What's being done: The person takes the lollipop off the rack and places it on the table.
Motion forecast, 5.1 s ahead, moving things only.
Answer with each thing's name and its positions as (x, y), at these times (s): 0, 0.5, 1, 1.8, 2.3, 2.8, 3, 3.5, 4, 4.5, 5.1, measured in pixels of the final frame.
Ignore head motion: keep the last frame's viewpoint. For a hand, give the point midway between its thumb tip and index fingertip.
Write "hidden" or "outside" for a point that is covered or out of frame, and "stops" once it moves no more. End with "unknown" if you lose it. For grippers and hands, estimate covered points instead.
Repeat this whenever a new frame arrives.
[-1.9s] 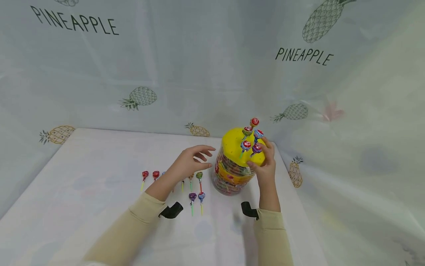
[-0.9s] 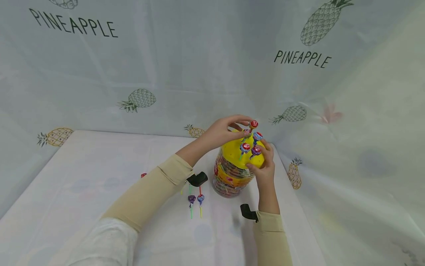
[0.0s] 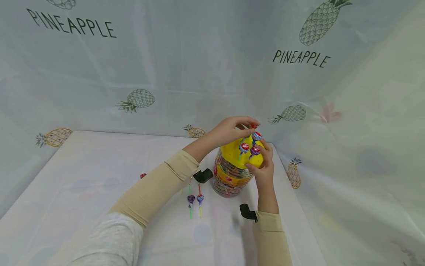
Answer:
orange lollipop with green stick: (253, 126) (241, 112) (223, 126) (199, 160) (182, 176) (176, 190) (177, 193) (180, 198) stops
left hand: (259, 128) (247, 112) (227, 126) (202, 161) (184, 177) (178, 193) (179, 197) (182, 201) (182, 202) (182, 202) (187, 177)

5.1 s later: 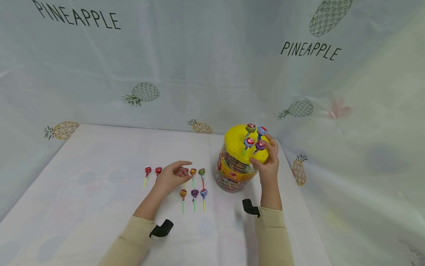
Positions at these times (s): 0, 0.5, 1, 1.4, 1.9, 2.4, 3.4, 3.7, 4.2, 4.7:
blue lollipop with green stick: (249, 143) (249, 143) (249, 143) (249, 142) (234, 138) (212, 151) (177, 173) (171, 181) (171, 188) (172, 192)
left hand: (191, 172) (224, 152) (249, 143) (252, 143) (238, 137) (214, 148) (179, 174) (172, 182) (172, 191) (173, 195)

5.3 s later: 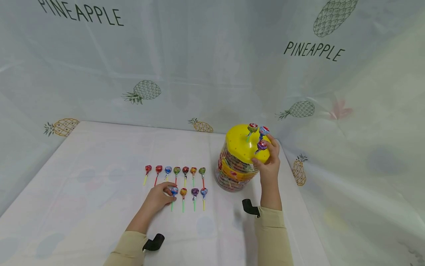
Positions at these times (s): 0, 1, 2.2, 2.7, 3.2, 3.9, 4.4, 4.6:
green lollipop with green stick: (252, 128) (252, 128) (252, 128) (252, 128) (254, 127) (243, 125) (230, 132) (222, 136)
left hand: (175, 195) (175, 195) (244, 141) (258, 140) (259, 139) (248, 133) (234, 137) (226, 139)

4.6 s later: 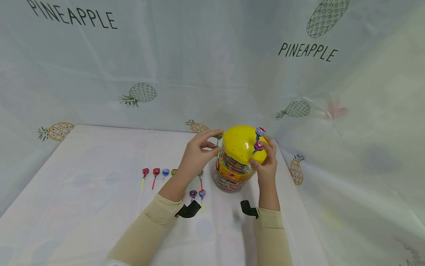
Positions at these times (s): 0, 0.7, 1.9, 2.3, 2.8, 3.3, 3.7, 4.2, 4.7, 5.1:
green lollipop with green stick: (218, 137) (181, 139) (159, 172) (157, 181) (160, 190) (162, 192) stops
left hand: (222, 140) (184, 142) (159, 174) (158, 184) (160, 195) (162, 197) (162, 198) (163, 198) (161, 198) (166, 179)

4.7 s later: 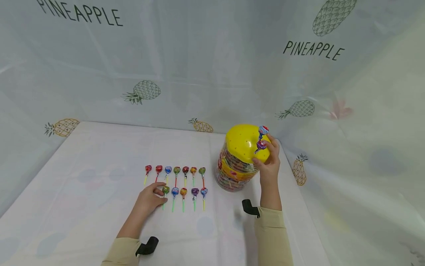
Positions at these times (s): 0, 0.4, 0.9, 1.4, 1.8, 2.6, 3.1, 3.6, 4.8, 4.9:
blue lollipop with yellow stick: (263, 131) (263, 131) (263, 131) (263, 131) (263, 131) (264, 132) (255, 127) (230, 135) (173, 169) (170, 171)
left hand: (164, 195) (169, 176) (209, 154) (242, 141) (259, 133) (271, 135) (261, 130) (234, 138) (175, 172) (172, 174)

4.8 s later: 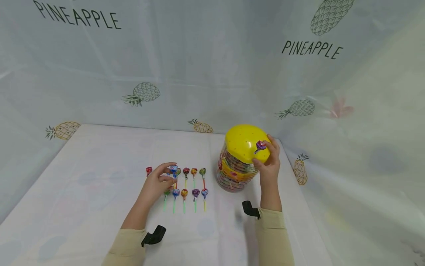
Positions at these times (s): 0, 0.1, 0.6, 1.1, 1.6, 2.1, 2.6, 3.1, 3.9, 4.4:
blue lollipop with yellow stick: (173, 170) (170, 172) (157, 180) (153, 188) (154, 190) stops
left hand: (175, 173) (172, 175) (157, 184) (153, 193) (154, 195) (154, 194) (153, 183) (162, 177) (209, 159) (226, 150)

